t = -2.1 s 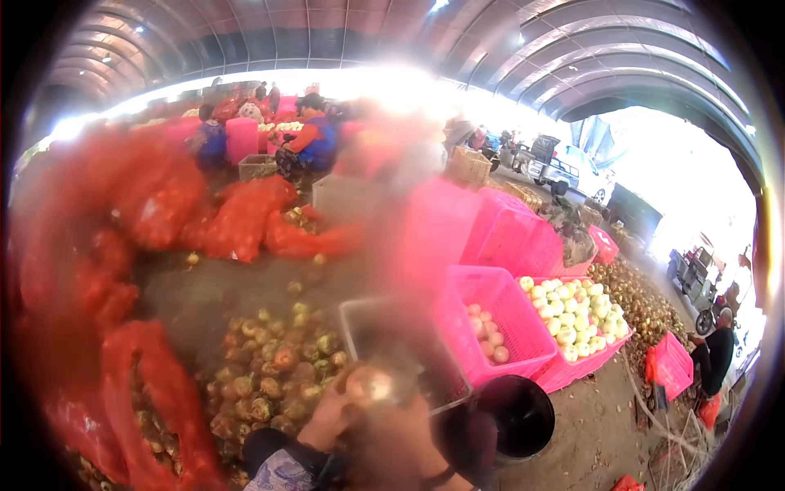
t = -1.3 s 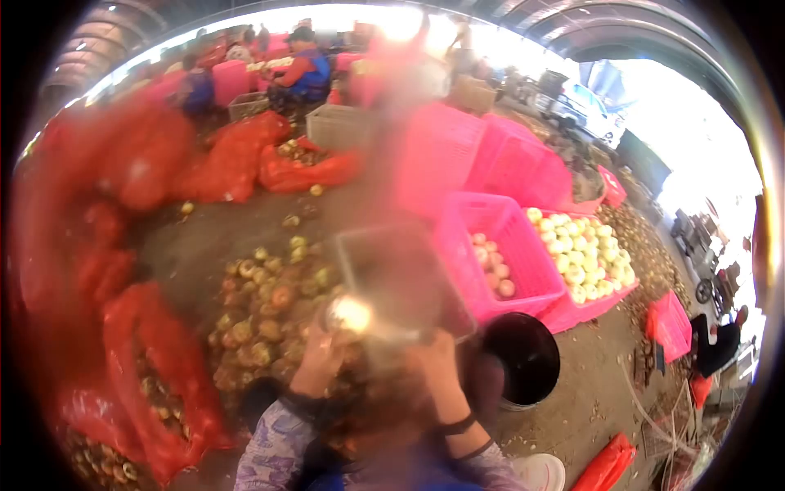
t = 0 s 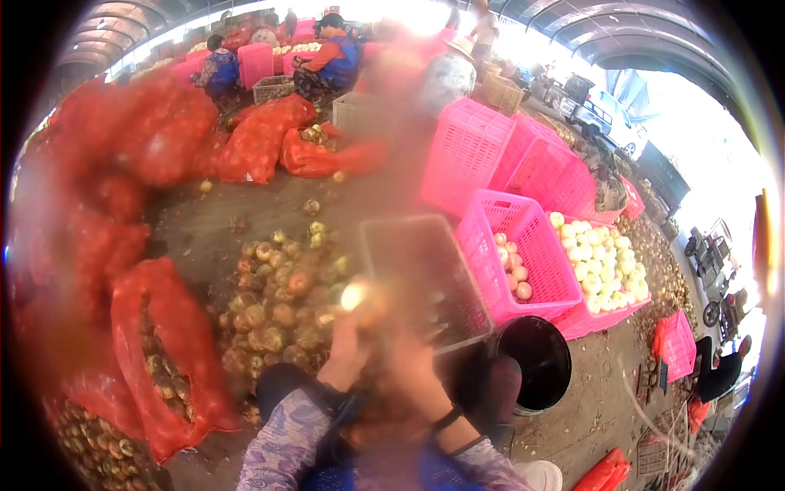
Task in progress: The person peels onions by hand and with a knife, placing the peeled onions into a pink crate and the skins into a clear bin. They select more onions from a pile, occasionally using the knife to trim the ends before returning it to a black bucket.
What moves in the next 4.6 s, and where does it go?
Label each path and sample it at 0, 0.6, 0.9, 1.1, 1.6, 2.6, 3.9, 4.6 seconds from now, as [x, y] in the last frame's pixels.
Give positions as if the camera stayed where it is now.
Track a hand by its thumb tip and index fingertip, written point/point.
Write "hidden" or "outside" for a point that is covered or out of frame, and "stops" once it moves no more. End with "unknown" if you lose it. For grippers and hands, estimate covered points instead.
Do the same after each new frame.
onion: [361, 302] [374, 309] [380, 311] [380, 314] [357, 299] [386, 332] [384, 319] [375, 318]
left hand: [366, 302]/[367, 291] [385, 313]/[380, 295] [378, 314]/[378, 296] [373, 315]/[378, 299] [347, 304]/[351, 283] [376, 335]/[388, 308] [375, 321]/[383, 303] [364, 324]/[374, 297]
right hand: [392, 339]/[395, 310] [401, 329]/[406, 300] [404, 327]/[410, 308] [408, 324]/[414, 306] [442, 313]/[451, 293] [426, 319]/[426, 310] [408, 343]/[415, 310] [427, 329]/[434, 308]

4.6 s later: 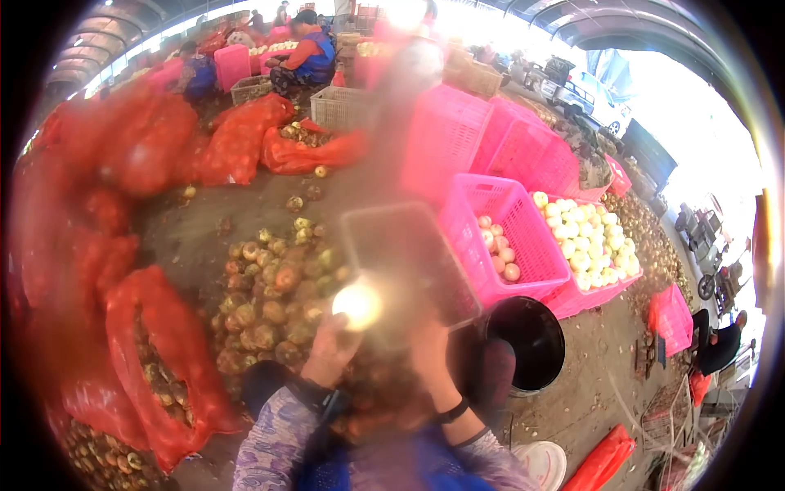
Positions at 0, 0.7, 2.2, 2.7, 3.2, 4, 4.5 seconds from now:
onion: [357, 306] [368, 306] [363, 319] [364, 320] [372, 325] [389, 317] [376, 322]
small knife: hidden hidden hidden [395, 309] [413, 299] [447, 293] [467, 282]
left hand: [345, 312]/[355, 285] [358, 313]/[367, 290] [363, 321]/[365, 291] [371, 322]/[373, 289] [373, 334]/[378, 298] [365, 311]/[375, 297] [369, 322]/[376, 295]
right hand: [410, 314]/[417, 293] [399, 318]/[398, 294] [408, 322]/[412, 304] [399, 326]/[392, 302] [414, 313]/[415, 297] [419, 304]/[419, 302] [437, 305]/[430, 296]

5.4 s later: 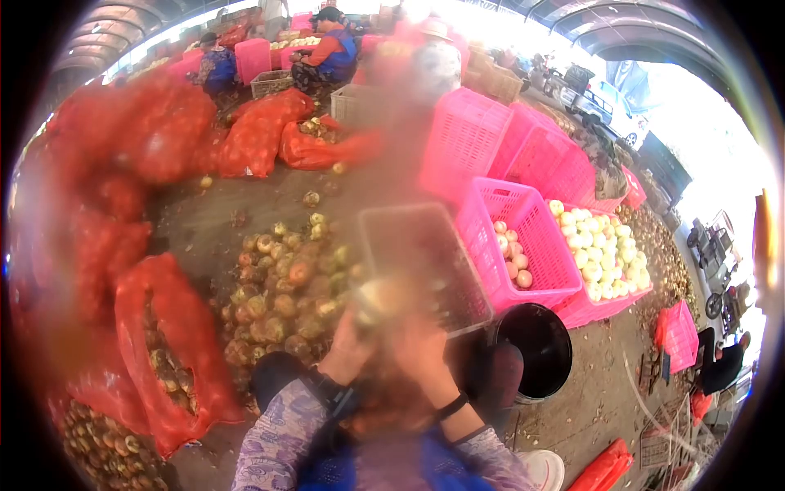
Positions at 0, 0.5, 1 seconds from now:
left hand: [357, 292]/[378, 286] [364, 302]/[380, 292] [383, 323]/[385, 284]
right hand: [395, 323]/[401, 310] [415, 310]/[417, 304] [440, 302]/[447, 281]

